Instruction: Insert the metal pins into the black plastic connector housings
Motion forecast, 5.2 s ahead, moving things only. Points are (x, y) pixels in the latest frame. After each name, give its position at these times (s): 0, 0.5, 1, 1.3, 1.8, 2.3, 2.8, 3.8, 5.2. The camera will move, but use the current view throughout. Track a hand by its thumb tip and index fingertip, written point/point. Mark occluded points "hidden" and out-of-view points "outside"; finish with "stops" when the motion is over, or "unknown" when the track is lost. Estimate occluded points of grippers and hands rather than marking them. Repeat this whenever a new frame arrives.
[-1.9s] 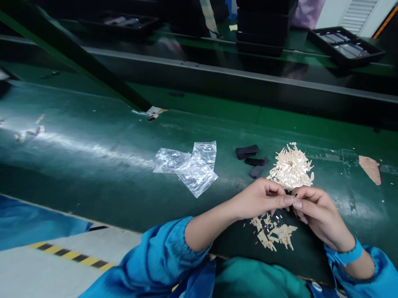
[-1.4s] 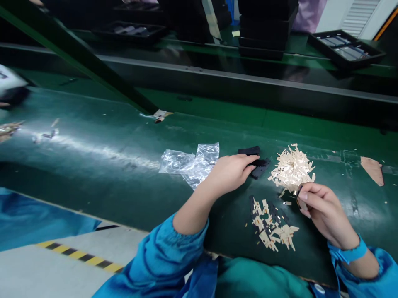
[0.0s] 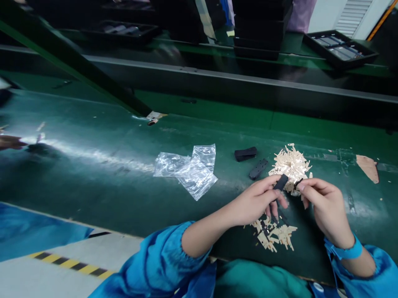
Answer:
black plastic connector housing: (280, 184) (285, 186) (287, 187) stops
thin black insert with metal pins: (298, 184) (294, 191) (294, 192) (293, 193) (292, 193) (293, 195) (292, 195) hidden hidden
left hand: (282, 191)/(291, 187) (286, 196)/(294, 178) (286, 198)/(295, 181) (286, 198)/(294, 180) (286, 200)/(295, 181) stops
right hand: (298, 186)/(298, 187) (294, 188)/(294, 190) (293, 188)/(293, 189) (292, 188)/(292, 189) (292, 191)/(293, 190) (292, 190)/(293, 192) (292, 190)/(293, 191) (291, 191)/(293, 192) (290, 193)/(293, 198)

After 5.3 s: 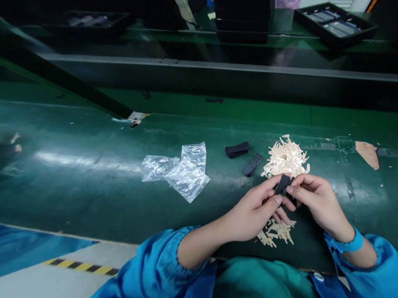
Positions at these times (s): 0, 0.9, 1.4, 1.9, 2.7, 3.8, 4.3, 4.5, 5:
black plastic connector housing: (282, 185) (281, 185) (282, 185) (277, 186) (267, 198) (273, 211) (308, 122) stops
left hand: (284, 198)/(291, 176) (285, 201)/(291, 175) (286, 195)/(291, 176) (280, 186)/(278, 200) (282, 190)/(274, 201) (287, 209)/(269, 221) (254, 162)/(255, 158) (252, 164)/(249, 172) (275, 208)/(275, 206)
right hand: (287, 189)/(290, 193) (285, 191)/(291, 193) (289, 183)/(293, 192) (285, 191)/(290, 192) (281, 199)/(286, 198) (286, 216)/(293, 215) (319, 122)/(320, 131) (300, 154)/(301, 155) (288, 205)/(289, 212)

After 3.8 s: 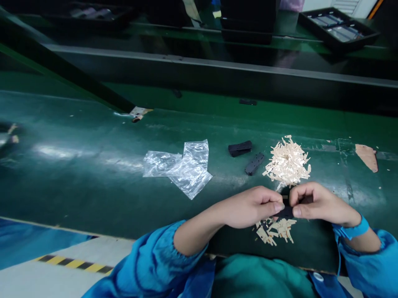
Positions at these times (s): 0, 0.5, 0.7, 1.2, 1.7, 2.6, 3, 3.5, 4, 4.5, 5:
black plastic connector housing: (285, 204) (311, 124) stops
small flat metal pin: hidden hidden hidden hidden (289, 209) (290, 200) (293, 191) (282, 184) (289, 198) (292, 187) (291, 189)
left hand: (290, 207)/(272, 219) (257, 161)/(258, 157) (256, 163)/(252, 171) (276, 207)/(276, 205) (273, 212)/(272, 210) (283, 197)/(283, 194) (289, 197)/(287, 199) (279, 184)/(279, 189) (282, 197)/(287, 200) (287, 190)/(289, 193) (280, 194)/(283, 196)
right hand: (288, 214)/(294, 214) (321, 124)/(322, 133) (302, 155)/(303, 156) (289, 204)/(290, 211) (295, 212)/(294, 216) (296, 201)/(297, 205) (295, 190)/(297, 194) (287, 196)/(289, 194) (290, 201)/(292, 204) (295, 193)/(293, 197) (294, 195)/(292, 201)

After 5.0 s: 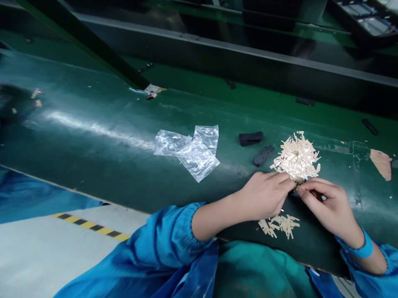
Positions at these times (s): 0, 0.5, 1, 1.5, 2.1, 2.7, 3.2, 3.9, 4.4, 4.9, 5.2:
black plastic connector housing: (264, 156) (264, 156) (264, 156) (264, 156) (264, 156) (264, 156) (264, 156) (264, 156) (265, 157) (262, 151) (293, 176)
thin black insert with metal pins: (296, 191) (301, 190) (298, 189) (298, 194) (300, 192) (299, 186) (300, 189) (304, 197) (306, 188) (306, 189) (304, 185)
left hand: (285, 189)/(287, 191) (299, 192)/(301, 192) (295, 190)/(298, 191) (293, 195)/(298, 198) (294, 192)/(300, 194) (298, 184)/(301, 187) (295, 194)/(299, 197) (313, 196)/(294, 205) (264, 154)/(263, 152) (267, 152)/(263, 151) (292, 185)/(300, 168)
right hand: (301, 191)/(298, 197) (306, 190)/(304, 199) (302, 190)/(300, 194) (302, 194)/(298, 203) (300, 191)/(299, 205) (298, 190)/(295, 191) (303, 190)/(303, 194) (302, 196)/(304, 200) (306, 190)/(307, 196) (305, 188)/(307, 192) (304, 182)/(307, 184)

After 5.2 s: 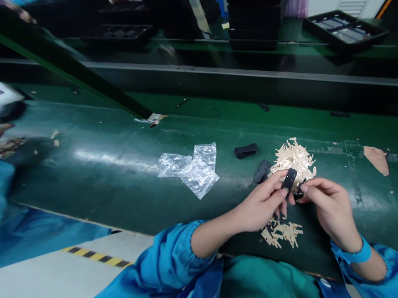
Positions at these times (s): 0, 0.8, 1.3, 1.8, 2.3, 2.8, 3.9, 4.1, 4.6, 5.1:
black plastic connector housing: (289, 182) (292, 189) stops
left hand: (288, 191)/(295, 174) (289, 201)/(297, 173) (288, 201)/(298, 174) (289, 201)/(298, 174) stops
right hand: (300, 187)/(303, 188) (301, 186)/(304, 188) (301, 187)/(304, 190) (300, 187)/(303, 191) (300, 186)/(302, 189) (299, 188)/(303, 190) (296, 189)/(301, 197) (296, 189)/(300, 197) (297, 190)/(301, 197) (294, 194)/(300, 194)

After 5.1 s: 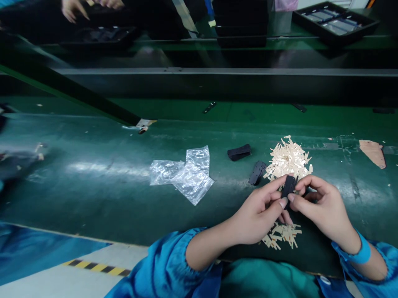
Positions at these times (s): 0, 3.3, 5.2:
black plastic connector housing: (288, 188) (280, 135) hidden
left hand: (288, 202)/(293, 174) (240, 171)/(247, 164) unknown
right hand: (290, 195)/(297, 193) (286, 143)/(292, 141) unknown

